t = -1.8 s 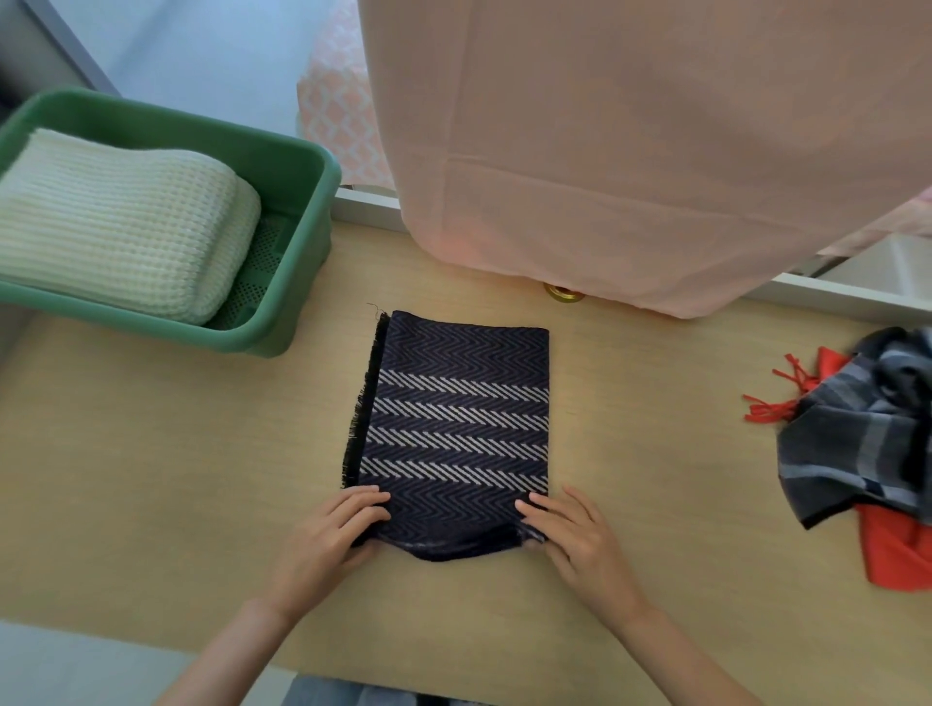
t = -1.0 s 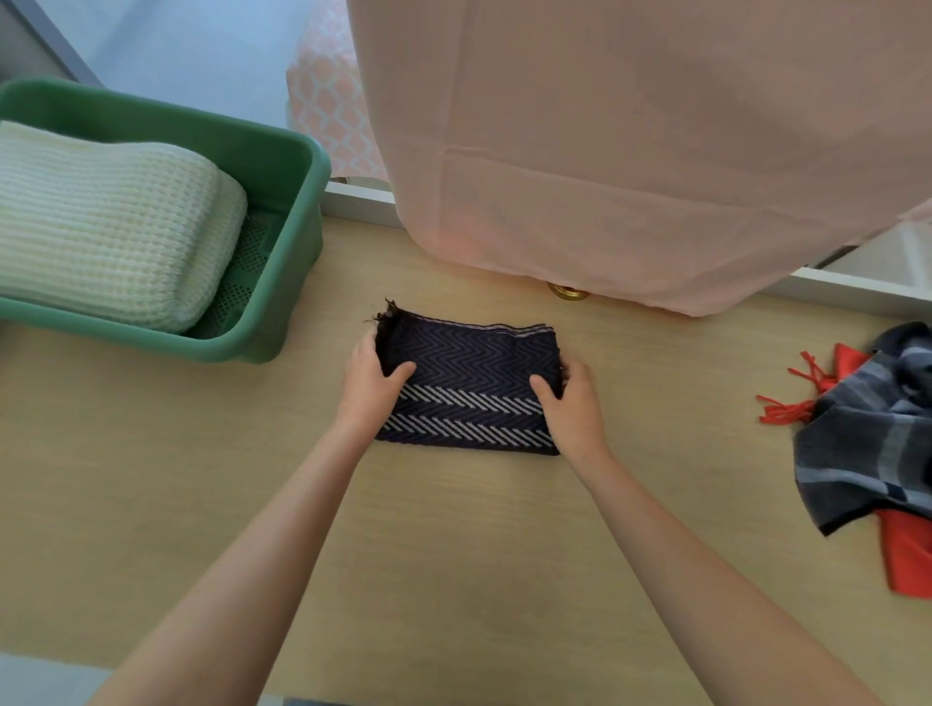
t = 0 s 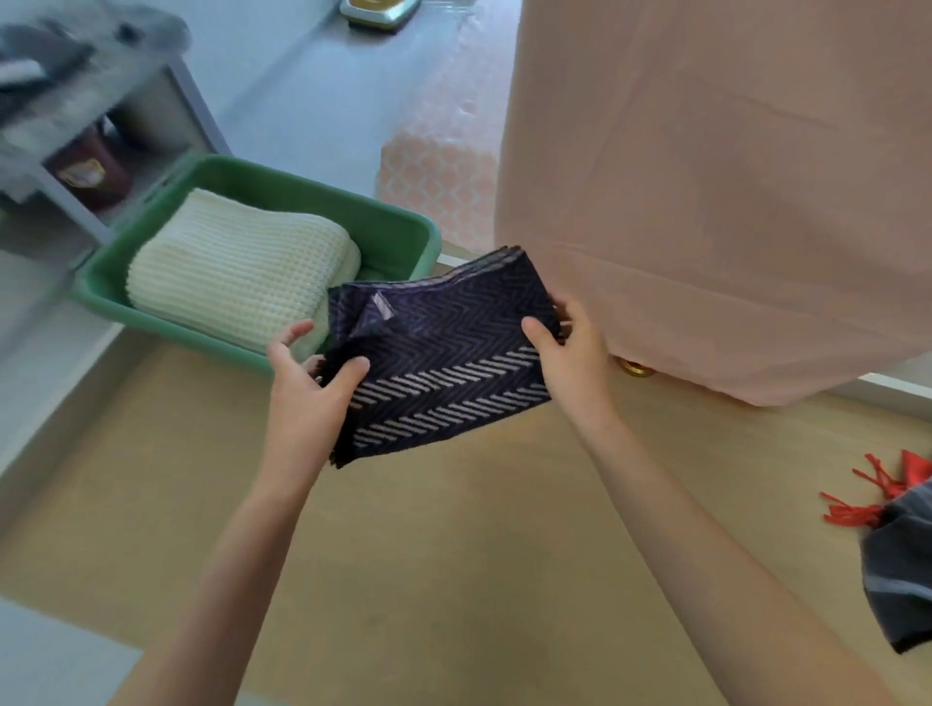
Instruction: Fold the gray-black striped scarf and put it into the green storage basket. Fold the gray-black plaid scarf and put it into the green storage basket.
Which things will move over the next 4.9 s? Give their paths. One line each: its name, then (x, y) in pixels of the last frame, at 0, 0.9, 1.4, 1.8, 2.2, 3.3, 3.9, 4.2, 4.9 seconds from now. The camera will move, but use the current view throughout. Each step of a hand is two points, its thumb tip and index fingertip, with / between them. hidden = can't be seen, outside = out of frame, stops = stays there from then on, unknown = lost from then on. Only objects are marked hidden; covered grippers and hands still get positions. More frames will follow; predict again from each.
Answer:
dark herringbone striped scarf: (444, 357) (358, 303) (359, 313) (362, 299) stops
gray-black plaid scarf: (903, 565) (903, 565) (903, 565) (903, 565) (903, 565) outside outside outside (845, 580)
left hand: (364, 356)/(318, 319) (323, 349)/(283, 311) (344, 357)/(335, 349) (378, 311)/(375, 297) (607, 416)/(604, 401) (789, 581)/(790, 594) (669, 479)/(672, 487) (591, 450)/(593, 451) (725, 612)/(715, 540)
right hand: (529, 315)/(533, 291) (361, 241)/(349, 217) (369, 317)/(381, 283) (423, 277)/(408, 257) (671, 440)/(659, 421) (783, 652)/(770, 641) (722, 666)/(736, 644) (668, 643)/(663, 644) (880, 596)/outside

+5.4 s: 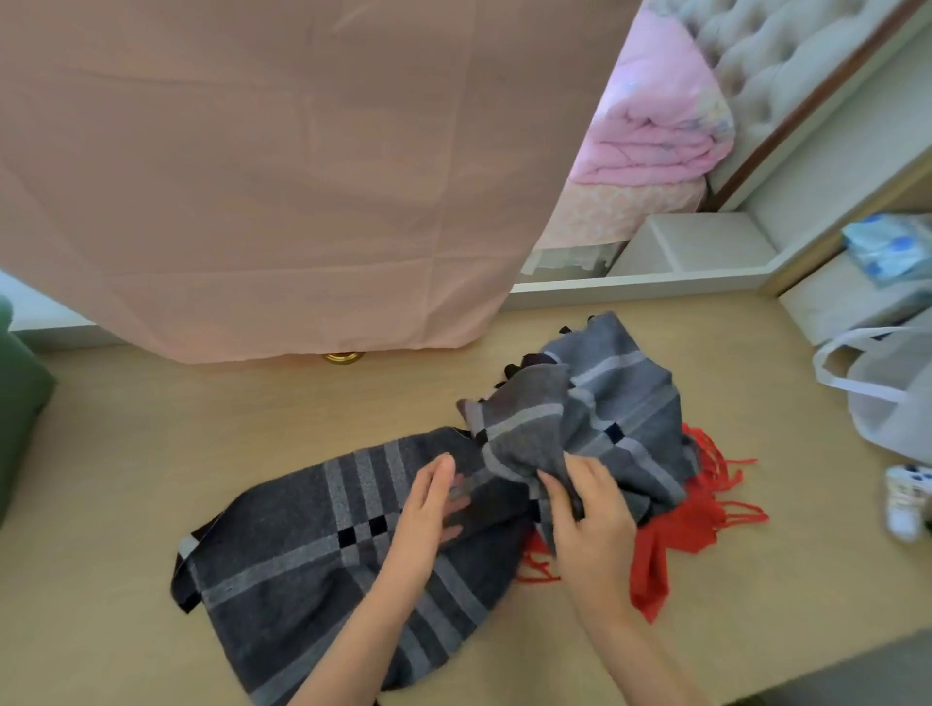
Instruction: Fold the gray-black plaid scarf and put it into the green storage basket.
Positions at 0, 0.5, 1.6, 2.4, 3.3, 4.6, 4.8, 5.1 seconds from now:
gray-black plaid scarf: (473, 495) (491, 481) (480, 504) (580, 464) (597, 470) (533, 497) (487, 501) (460, 515)
red fringed scarf: (677, 524) (677, 524) (677, 524) (735, 397) (764, 374) stops
left hand: (454, 458)/(460, 453) (506, 461)/(488, 421) (493, 446)/(490, 399) (490, 473)/(525, 416) (519, 456)/(535, 400) (316, 670)/(285, 569) (194, 679)/(206, 570) (379, 588)/(354, 540)
right hand: (552, 471)/(549, 460) (606, 432)/(673, 408) (606, 480)/(643, 429) (683, 455)/(702, 405) (717, 447)/(715, 412) (714, 445)/(693, 397) (645, 469)/(655, 427) (493, 540)/(506, 487)

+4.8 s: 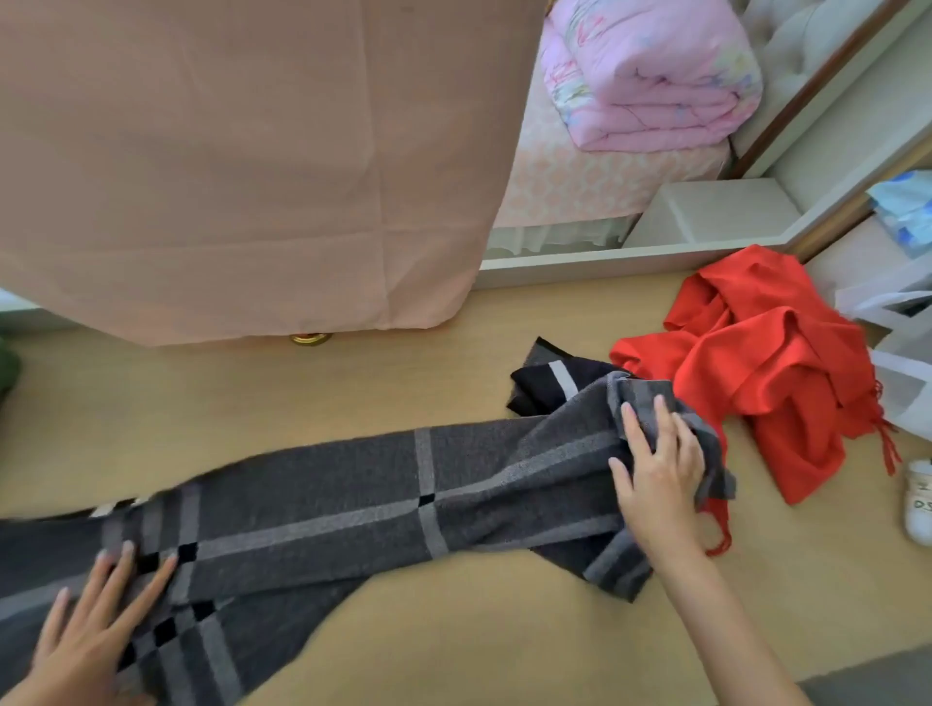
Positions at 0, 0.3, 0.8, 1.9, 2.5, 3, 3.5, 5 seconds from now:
gray-black plaid scarf: (415, 495) (403, 501) (369, 554) (334, 592) (236, 626) outside outside (101, 656)
left hand: (153, 658)/(165, 553) (328, 577)/(311, 527) outside/(202, 625) outside/(23, 704) outside outside outside outside
right hand: (620, 459)/(632, 413) (450, 530)/(472, 475) (481, 514)/(505, 449) (190, 643)/(202, 557) outside outside outside (33, 688)/(90, 582)

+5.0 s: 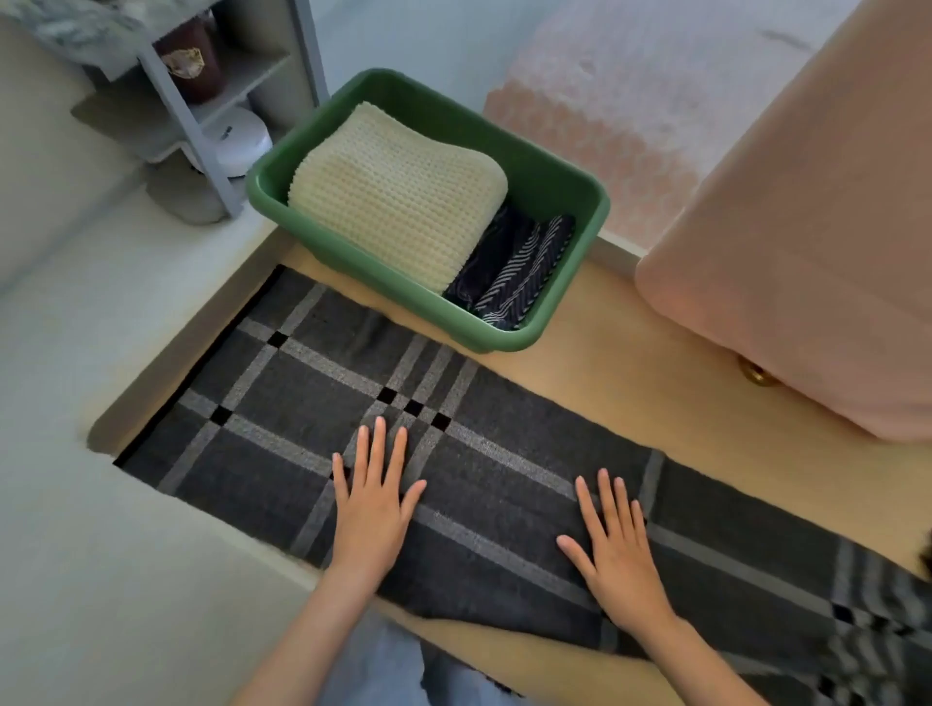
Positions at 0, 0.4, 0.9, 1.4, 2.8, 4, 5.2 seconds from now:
gray-black plaid scarf: (612, 546) (617, 557) (621, 552) (631, 567) (673, 596) (740, 633) outside
left hand: (416, 473)/(393, 437) (442, 488)/(418, 444) (574, 638)/(582, 616) (591, 567)/(586, 568) (810, 644)/(768, 590) outside outside
right hand: (568, 535)/(587, 475) (617, 533)/(642, 480) (694, 702)/(725, 670) outside outside outside outside

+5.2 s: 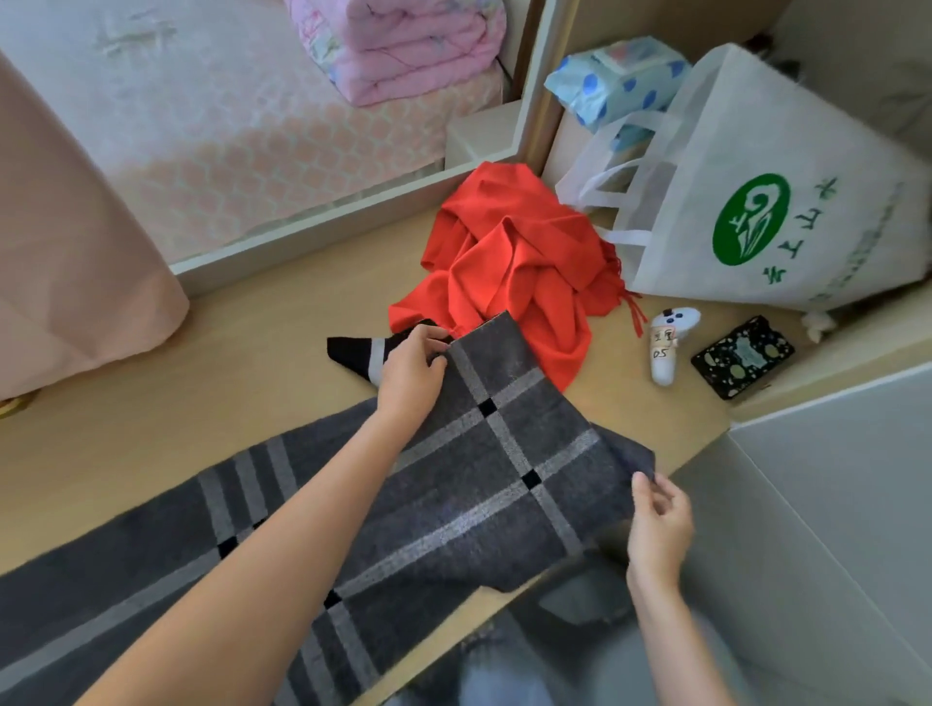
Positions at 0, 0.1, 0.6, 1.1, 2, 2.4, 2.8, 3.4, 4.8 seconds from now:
gray-black plaid scarf: (364, 546) (371, 546) (294, 566) (286, 564) (266, 578) (240, 584) (229, 605) (147, 649) (178, 643)
left hand: (438, 357)/(444, 334) (438, 366)/(437, 333) (457, 492)/(451, 445) (458, 466)/(458, 421) (394, 447)/(362, 418) (425, 423)/(430, 424) (388, 464)/(387, 456) (338, 566)/(345, 558) (242, 684)/(223, 673)
right hand: (643, 476)/(657, 475) (617, 491)/(648, 484) (469, 582)/(511, 511) (582, 448)/(626, 421) (541, 439)/(561, 427) (453, 494)/(452, 493) (480, 482)/(471, 469) (405, 460)/(429, 431) (227, 464)/(229, 442)

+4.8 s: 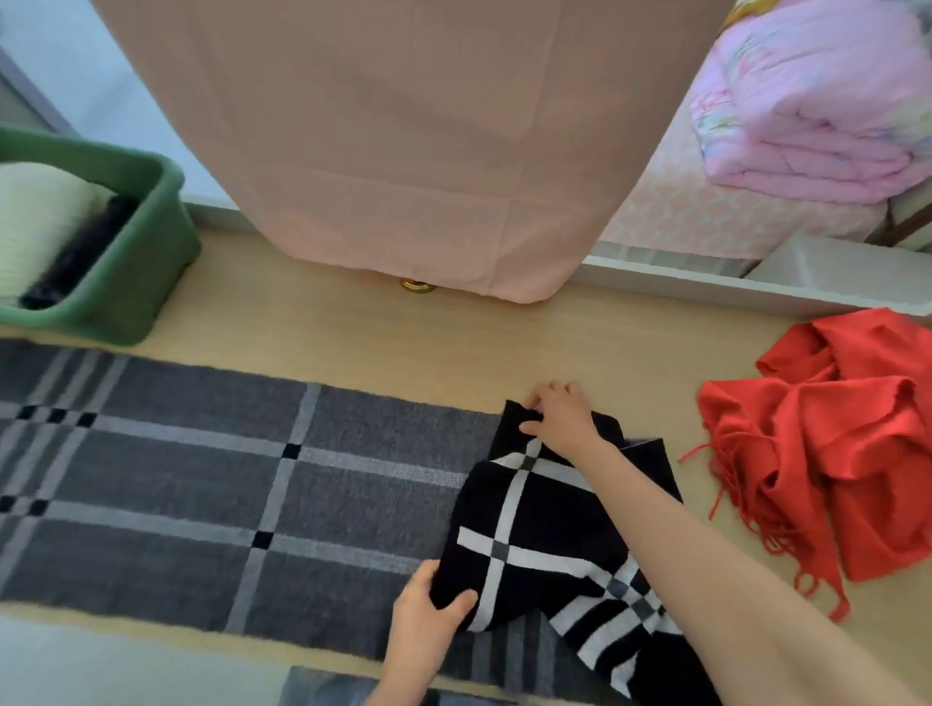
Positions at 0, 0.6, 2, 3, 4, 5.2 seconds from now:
gray-black plaid scarf: (437, 524) (406, 527) outside (40, 470) (247, 482) (262, 471)
left hand: (473, 595)/(464, 575) (392, 577)/(394, 566) outside outside (191, 504)/(178, 483) (306, 423)/(307, 389)
right hand: (522, 419)/(528, 403) (481, 396)/(474, 397) outside outside (216, 461)/(215, 414) (477, 376)/(502, 359)

